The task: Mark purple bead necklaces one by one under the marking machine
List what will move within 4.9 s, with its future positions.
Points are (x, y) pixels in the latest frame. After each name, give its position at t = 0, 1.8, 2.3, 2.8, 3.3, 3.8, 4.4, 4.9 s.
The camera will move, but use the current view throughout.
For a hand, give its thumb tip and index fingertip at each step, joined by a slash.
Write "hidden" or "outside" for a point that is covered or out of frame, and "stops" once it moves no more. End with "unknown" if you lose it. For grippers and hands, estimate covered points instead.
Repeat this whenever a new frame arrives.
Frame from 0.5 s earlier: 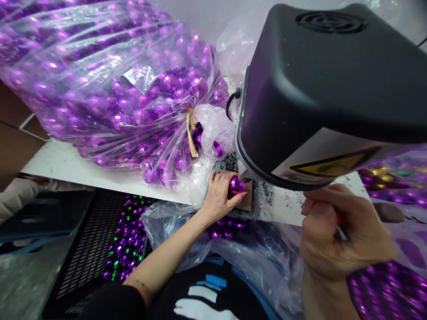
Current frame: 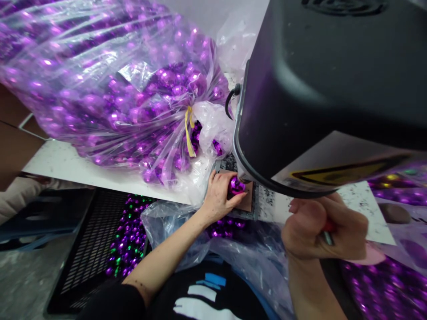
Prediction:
purple faceted ball: hidden hidden (211, 181) (207, 187) (220, 185) (234, 186) (237, 186) (238, 186)
machine lever with red grip: (327, 230) hidden hidden outside outside outside outside (346, 230)
left hand: (243, 192)/(240, 180) (172, 168)/(182, 170) (219, 187)/(217, 171) (197, 168)/(217, 181) (224, 190)/(220, 176) (239, 196)/(237, 176) (246, 189)/(238, 178) (245, 190)/(237, 177)

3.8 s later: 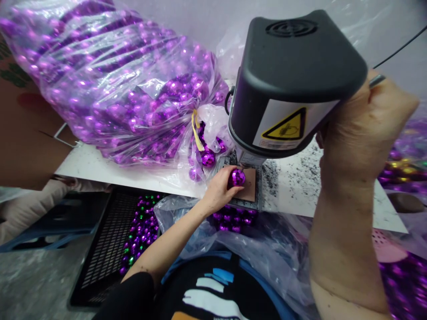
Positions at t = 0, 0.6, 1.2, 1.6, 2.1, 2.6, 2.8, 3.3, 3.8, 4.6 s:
purple faceted ball: (237, 178) (240, 179) (241, 178) (240, 178) (240, 180) (225, 199) (228, 220) hidden hidden hidden
purple faceted ball: (207, 158) (207, 158) (207, 158) (207, 158) (207, 158) (207, 158) (207, 158) (209, 157) (197, 171) (189, 185)
machine lever with red grip: (374, 82) (377, 92) (325, 192) (303, 188) (285, 177) (338, 132) hidden hidden hidden hidden
left hand: (242, 186)/(239, 168) (249, 181)/(241, 171) (248, 181)/(240, 170) (248, 182)/(240, 170) (249, 182)/(239, 170) (237, 204)/(225, 187) (240, 235)/(230, 205) (215, 162)/(210, 152) (185, 168)/(195, 165) (181, 177)/(197, 172)
right hand: (357, 58)/(331, 109) (359, 70)/(336, 116) (303, 175)/(305, 166) (295, 180)/(288, 174) (277, 183)/(274, 177) (366, 99)/(314, 126) (368, 63)/(325, 119) (366, 57)/(334, 114) (369, 65)/(318, 118) (361, 58)/(345, 118)

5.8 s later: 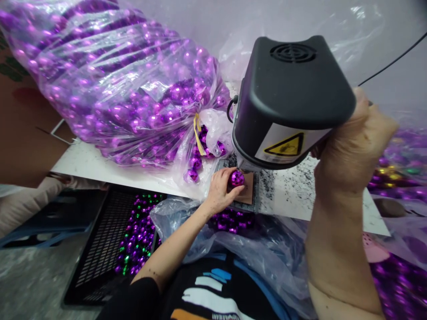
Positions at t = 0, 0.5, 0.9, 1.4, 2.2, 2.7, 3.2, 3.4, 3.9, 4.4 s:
purple faceted ball: hidden hidden hidden hidden hidden hidden hidden (199, 160) (213, 184) (226, 181)
machine lever with red grip: (368, 104) (350, 133) (337, 156) (301, 192) (281, 188) hidden hidden hidden hidden (364, 105)
left hand: (242, 185)/(237, 170) (247, 189)/(239, 172) (245, 187)/(239, 173) (246, 187)/(240, 173) (246, 188)/(240, 174) (245, 191)/(236, 174) (209, 178)/(207, 166) (198, 167)/(197, 157) (208, 182)/(221, 176) (232, 187)/(227, 174)
right hand: (362, 87)/(314, 124) (365, 90)/(315, 125) (343, 140)/(315, 154) (297, 189)/(290, 176) (281, 186)/(273, 183) unknown

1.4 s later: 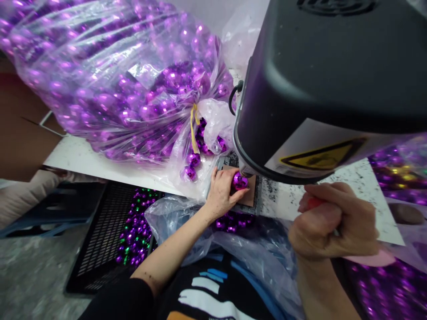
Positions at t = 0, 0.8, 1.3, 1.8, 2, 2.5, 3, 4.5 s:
purple faceted ball: hidden hidden hidden hidden (196, 157) (211, 185) (225, 182) (239, 182)
machine lever with red grip: (317, 206) (290, 196) hidden hidden hidden hidden outside (319, 208)
left hand: (247, 188)/(241, 173) (247, 190)/(241, 173) (246, 193)/(237, 174) (206, 177)/(205, 164) (196, 164)/(195, 153) (204, 184)/(220, 176) (232, 189)/(227, 174) (247, 188)/(240, 172)
right hand: (311, 201)/(303, 185) (290, 194)/(279, 189) unknown

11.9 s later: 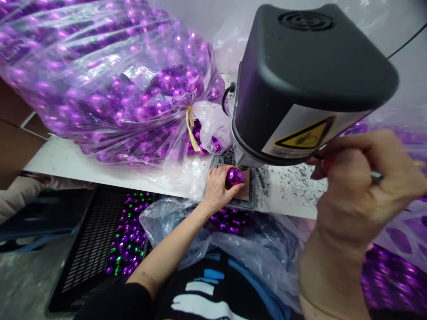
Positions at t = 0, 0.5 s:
machine lever with red grip: (340, 165) (312, 194)
right hand: (341, 151)/(316, 156) (299, 179)/(292, 172)

